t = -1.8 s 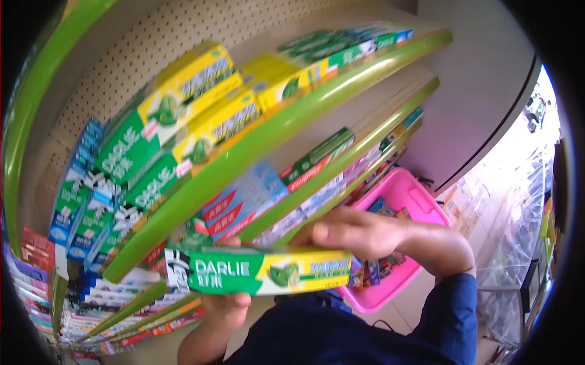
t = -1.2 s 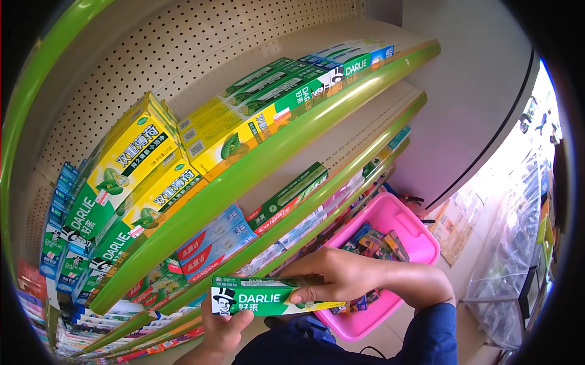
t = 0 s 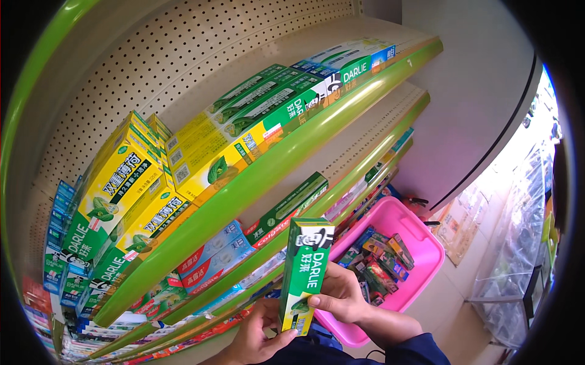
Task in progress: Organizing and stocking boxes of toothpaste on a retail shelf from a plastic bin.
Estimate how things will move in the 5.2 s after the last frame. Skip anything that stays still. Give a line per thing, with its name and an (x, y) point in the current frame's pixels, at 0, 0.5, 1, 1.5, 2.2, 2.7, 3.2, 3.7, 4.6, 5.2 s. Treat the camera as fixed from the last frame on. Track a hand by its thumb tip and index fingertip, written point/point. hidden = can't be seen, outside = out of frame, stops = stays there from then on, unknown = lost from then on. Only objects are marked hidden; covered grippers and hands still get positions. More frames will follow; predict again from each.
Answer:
yellow and green Darlie toothpaste box: (304, 276) (322, 294) (323, 311) (350, 157) (218, 101) (212, 99) (212, 99) hidden hidden hidden
left hand: (294, 333)/(282, 302) (286, 327)/(263, 307) (280, 326)/(272, 322) (284, 337)/(267, 325) (277, 333)/(270, 315) (285, 331)/(280, 313) (281, 352)/(277, 333) outside/(287, 362) (326, 329)/(305, 318) (334, 333)/(308, 320)
right hand: (310, 302)/(302, 275) (307, 306)/(295, 285) (403, 256)/(363, 269) (397, 189)/(383, 136) (230, 99)/(222, 94) (211, 105)/(210, 101) (367, 120)/(365, 107) (332, 351)/(339, 342) (388, 275)/(393, 268) (397, 262)/(407, 254)

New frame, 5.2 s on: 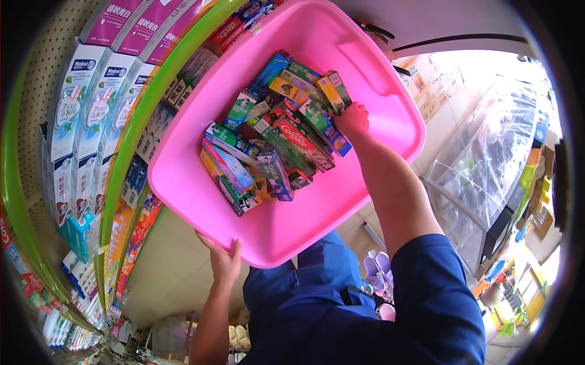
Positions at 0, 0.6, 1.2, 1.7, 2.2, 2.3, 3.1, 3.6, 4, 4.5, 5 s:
yellow and green Darlie toothpaste box: (338, 93) (291, 163) outside outside hidden hidden hidden hidden outside outside outside
yellow and green Darlie toothpaste box: (330, 97) (309, 161) (178, 317) outside outside outside outside outside outside outside outside
left hand: (237, 240)/(196, 228) (233, 250)/(204, 214) (199, 339)/(191, 291) (83, 318)/(111, 322) outside/(77, 360) unknown
right hand: (335, 117)/(353, 106) (296, 187)/(289, 164) (211, 332)/(198, 269) outside/(206, 329) outside outside outside outside outside/(243, 358) outside/(199, 363) outside

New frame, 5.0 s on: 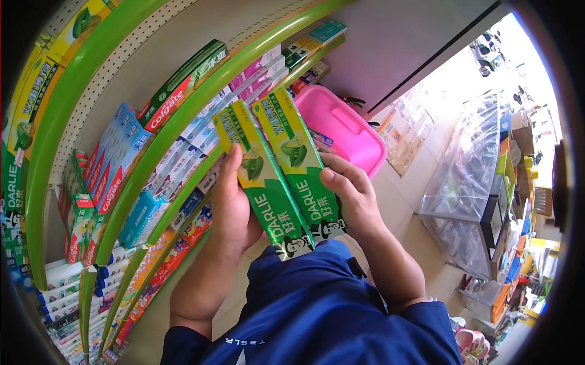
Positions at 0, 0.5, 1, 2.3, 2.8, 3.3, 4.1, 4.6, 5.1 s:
yellow and green Darlie toothpaste box: (262, 180) (270, 176) (247, 197) (327, 141) (383, 239) (352, 181) hidden outside outside
yellow and green Darlie toothpaste box: (300, 164) (289, 174) (265, 188) (366, 168) (369, 227) (312, 189) hidden outside outside
left hand: (227, 144)/(268, 133) (240, 151)/(276, 144) (235, 190)/(234, 163) (362, 158)/(332, 103) (391, 288)/(428, 251) (318, 185)/(300, 125) (239, 15)/outside (151, 18)/outside (151, 24)/outside
right hand: (321, 171)/(305, 159) (294, 193)/(289, 170) (261, 241)/(271, 184) (342, 97)/(325, 109) (378, 172)/(337, 194) (390, 173)/(332, 170) unknown

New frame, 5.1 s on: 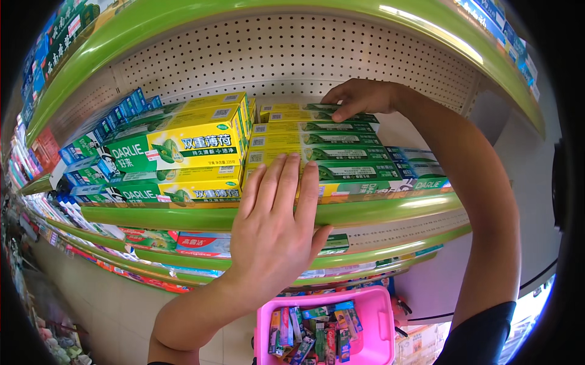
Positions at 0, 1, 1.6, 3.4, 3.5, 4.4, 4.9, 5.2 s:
small yellow and green Darlie toothpaste box: hidden hidden hidden (347, 316) (344, 315) (292, 349) (283, 364) (283, 364)
left hand: (321, 227)/(312, 167) (320, 225)/(312, 165) (326, 225)/(313, 162) outside outside (297, 350)/(297, 344) (289, 360)/(287, 360) (289, 361)/(286, 359)
right hand: (334, 123)/(324, 110) (326, 106)/(340, 116) (313, 105)/(321, 108) (342, 322)/(349, 318) (341, 319)/(348, 316) (315, 338)/(318, 337) (324, 330)/(331, 321) (349, 327)/(354, 322)

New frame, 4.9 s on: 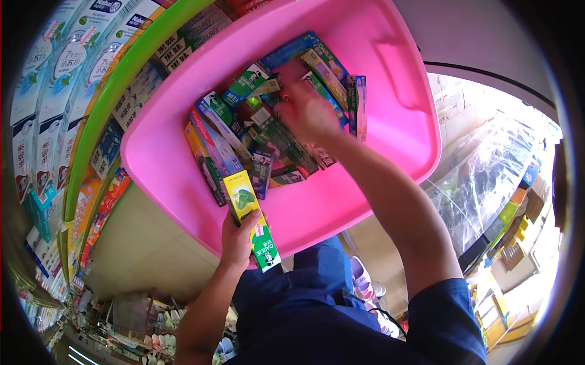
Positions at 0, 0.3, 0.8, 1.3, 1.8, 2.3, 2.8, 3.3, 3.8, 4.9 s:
small yellow and green Darlie toothpaste box: (251, 222) (250, 221) (251, 219) (246, 218) (244, 221) (237, 223) (244, 228) (240, 229) (238, 231) (232, 235)
lime green Darlie tea toothpaste box: (326, 78) (328, 68) (331, 76) (333, 98) (355, 143) (342, 78) (332, 96) stops
red and green Colgate toothpaste box: (313, 146) (313, 146) (313, 146) (313, 146) (313, 146) (313, 146) (307, 120) (344, 106) (340, 96) (345, 111)
dark green toothpaste box: (288, 141) (288, 141) (288, 141) (288, 141) (288, 141) (288, 141) (283, 126) (332, 111) (329, 116) (332, 146)
blue and green Darlie toothpaste box: (327, 99) (327, 99) (327, 99) (327, 99) (327, 99) (327, 99) (327, 99) hidden hidden (282, 170)
left hand: (255, 210)/(254, 206) (256, 212)/(252, 206) (254, 210)/(251, 204) (250, 209)/(248, 202) (241, 206)/(253, 196) (232, 206)/(241, 201) (242, 212)/(248, 207) (240, 214)/(245, 207) (236, 216)/(243, 209) (228, 221)/(237, 213)
right hand: (286, 109)/(291, 86) (332, 85)/(336, 74) (337, 82)/(335, 70) (338, 87)/(326, 82) (315, 114)/(294, 104) (342, 86)/(347, 77) (283, 147)/(287, 102) (345, 110)/(347, 99) (336, 111)/(352, 94) (311, 127)/(298, 112)

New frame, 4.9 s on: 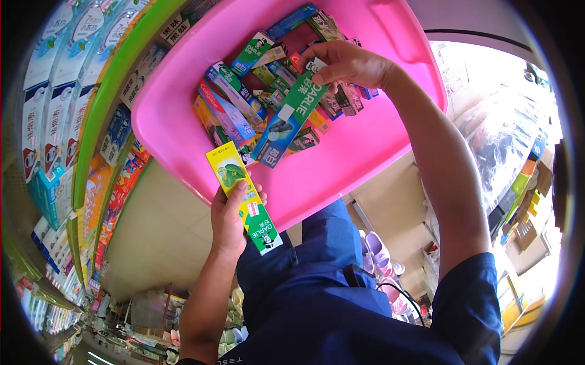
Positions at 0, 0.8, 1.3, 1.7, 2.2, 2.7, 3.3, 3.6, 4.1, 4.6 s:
small yellow and green Darlie toothpaste box: (244, 198) (245, 195) (243, 194) (249, 203) (167, 332) outside outside outside outside outside
blue and green Darlie toothpaste box: (291, 114) (312, 45) (312, 45) (312, 45) (312, 45) hidden hidden hidden hidden hidden
pair of yellow and green Darlie toothpaste boxes: (306, 109) (290, 103) (309, 110) (273, 149) (196, 244) outside hidden hidden outside outside
left hand: (239, 181)/(248, 175) (239, 178)/(248, 173) (236, 182)/(248, 170) (253, 210)/(264, 173) (173, 363)/(164, 285) outside outside outside outside unknown
right hand: (315, 81)/(300, 72) (286, 118)/(297, 85) (287, 113)/(283, 88) (246, 153)/(252, 123) (247, 221)/(220, 149) unknown

